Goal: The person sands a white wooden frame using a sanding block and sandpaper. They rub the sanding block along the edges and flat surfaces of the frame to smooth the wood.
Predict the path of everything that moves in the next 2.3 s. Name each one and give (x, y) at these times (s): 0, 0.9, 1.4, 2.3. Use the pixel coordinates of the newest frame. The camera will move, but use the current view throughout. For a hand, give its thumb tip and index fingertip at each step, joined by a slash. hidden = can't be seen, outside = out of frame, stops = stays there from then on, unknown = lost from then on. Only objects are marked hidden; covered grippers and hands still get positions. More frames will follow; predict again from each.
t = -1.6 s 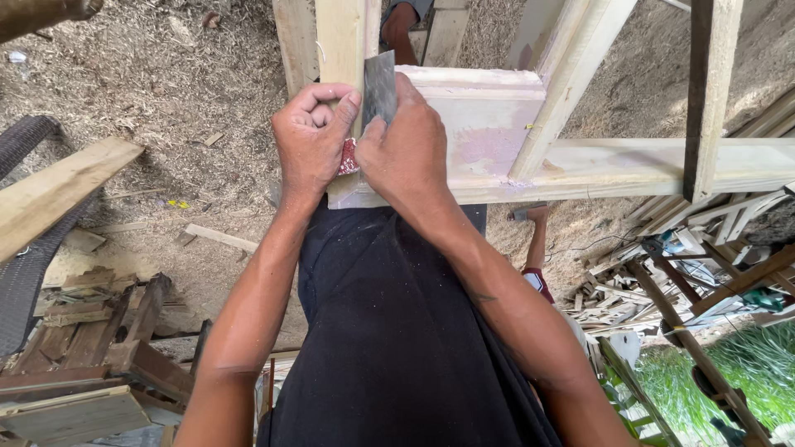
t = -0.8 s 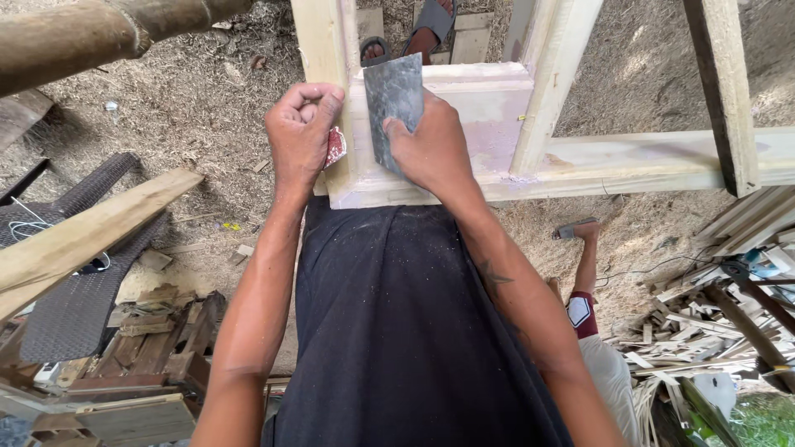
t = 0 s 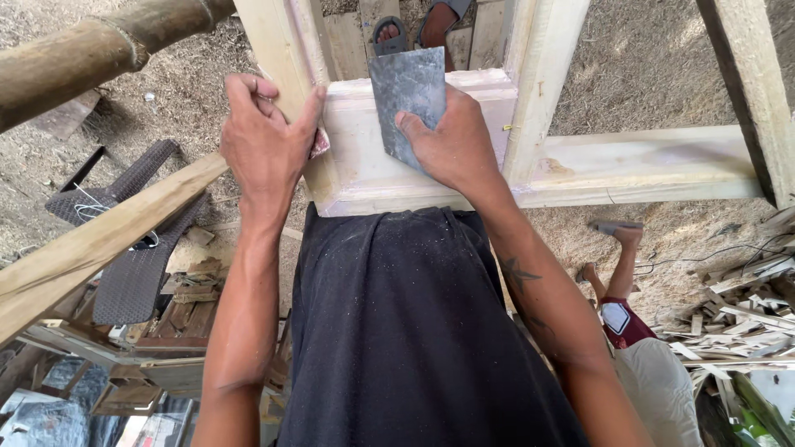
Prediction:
grey rectangular metal scraper: (409, 102) (388, 130) (454, 139) (409, 150)
small folded red sandpaper: (319, 142) (308, 141) (283, 131) (293, 86)
left hand: (316, 98)/(267, 94) (302, 93)/(256, 72) (243, 108)/(268, 109) (250, 127)/(260, 117)
right hand: (402, 114)/(410, 103) (395, 160)/(404, 136) (434, 173)/(460, 139) (299, 93)/(291, 64)

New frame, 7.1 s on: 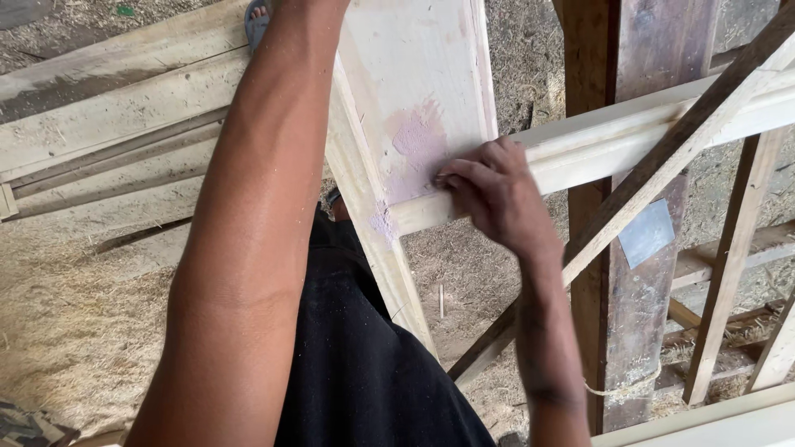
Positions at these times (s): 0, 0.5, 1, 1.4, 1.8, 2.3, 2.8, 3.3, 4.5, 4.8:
small folded red sandpaper: (445, 181) (400, 188) (484, 111) (483, 91) (477, 55) (480, 61) (486, 74) (479, 43) outside (483, 59)
right hand: (432, 191)/(427, 179) (421, 187)/(412, 177) (484, 112)/(488, 107) (481, 90)/(490, 79) (479, 61)/(483, 57) (482, 60)/(481, 62) (483, 60)/(483, 58) (474, 28)/(480, 30) outside (476, 44)/(482, 46)

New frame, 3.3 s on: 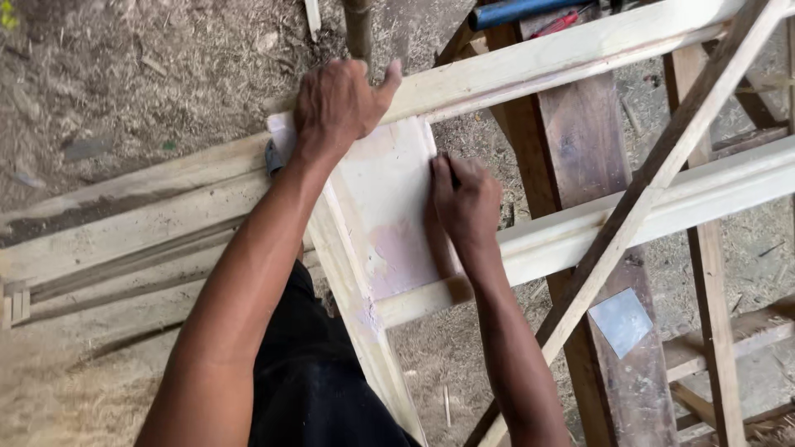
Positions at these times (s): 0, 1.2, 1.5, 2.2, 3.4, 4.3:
small folded red sandpaper: (442, 161) (429, 122) (445, 172) (440, 156) (451, 202) (463, 209)
right hand: (437, 154)/(443, 153) (429, 127)/(433, 128) (439, 163)/(444, 164) (439, 157)/(443, 148) (450, 195)/(456, 196) (455, 199)/(462, 196)

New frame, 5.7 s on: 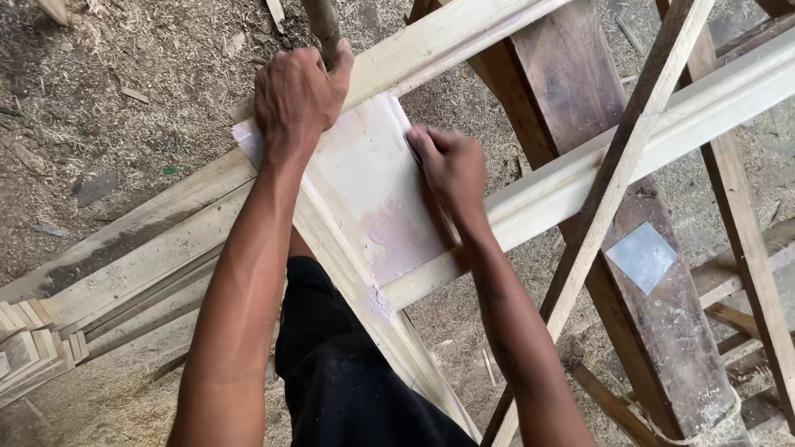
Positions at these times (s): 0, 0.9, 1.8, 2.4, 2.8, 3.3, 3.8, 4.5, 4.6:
small folded red sandpaper: (416, 134) (407, 96) (421, 122) (416, 95) (415, 88) (420, 102) (433, 119) (424, 113) (435, 125)
left hand: (346, 48)/(322, 91) (347, 45)/(324, 87) (346, 39)/(324, 83) (361, 42)/(342, 79) (372, 54)/(348, 90) (368, 53)/(349, 92) (367, 52)/(346, 82) (361, 47)/(343, 87) (360, 46)/(343, 83)
right hand: (409, 127)/(416, 123) (398, 104)/(420, 118) (416, 126)/(442, 142) (408, 95)/(434, 110) (413, 97)/(436, 110) (416, 107)/(440, 123) (422, 113)/(445, 122) (420, 114)/(441, 117) (427, 124)/(448, 129)

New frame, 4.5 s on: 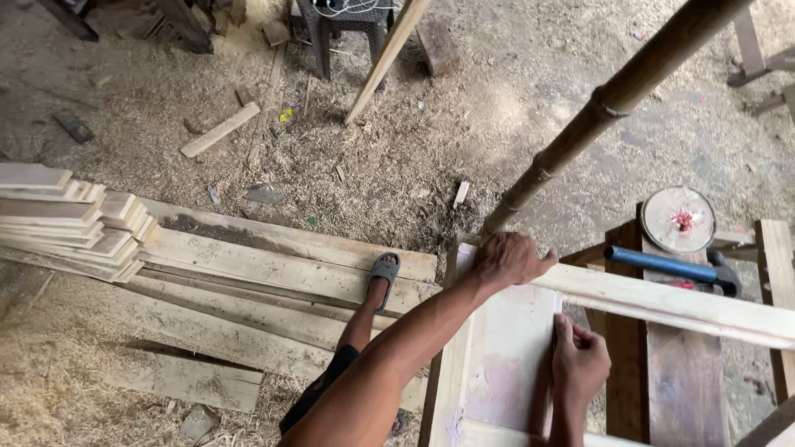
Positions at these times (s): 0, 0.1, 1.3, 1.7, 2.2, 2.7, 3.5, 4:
small folded red sandpaper: (563, 320) (565, 335) (577, 349) outside (564, 392) (568, 359) hidden hidden
left hand: (552, 253)/(521, 263) (551, 252)/(521, 261) (570, 263)/(536, 270) (571, 264)/(536, 265) (574, 269)/(537, 267) (570, 261)/(535, 269) (565, 265)/(535, 272) (583, 266)/(546, 274)
right hand: (561, 319)/(572, 333) (561, 329)/(571, 345) (572, 348)/(581, 362) (589, 441)/(592, 444) (564, 390)/(567, 399) (580, 365)/(575, 356) (561, 354)/(593, 368) (590, 377)/(600, 396)

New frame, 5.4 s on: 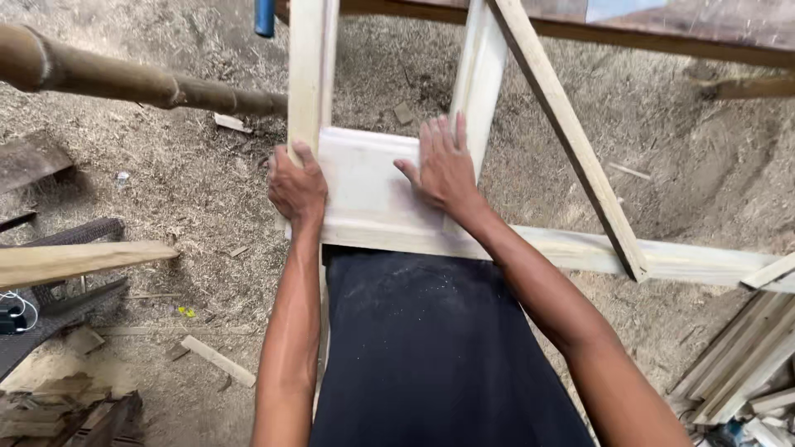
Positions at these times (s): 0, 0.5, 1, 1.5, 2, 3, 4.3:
small folded red sandpaper: hidden hidden (438, 142) (432, 157) (451, 149) hidden hidden
left hand: (299, 137)/(296, 156) (303, 144)/(298, 154) (300, 141)/(298, 155) (426, 168)/(418, 150) (382, 116)/(380, 111) (328, 91)/(302, 93) (322, 73)/(306, 81)
right hand: (395, 149)/(425, 118) (402, 155)/(423, 125) (445, 156)/(441, 137) (434, 156)/(437, 144) (456, 161)/(448, 148) (449, 169)/(437, 130) (433, 161)/(426, 121)

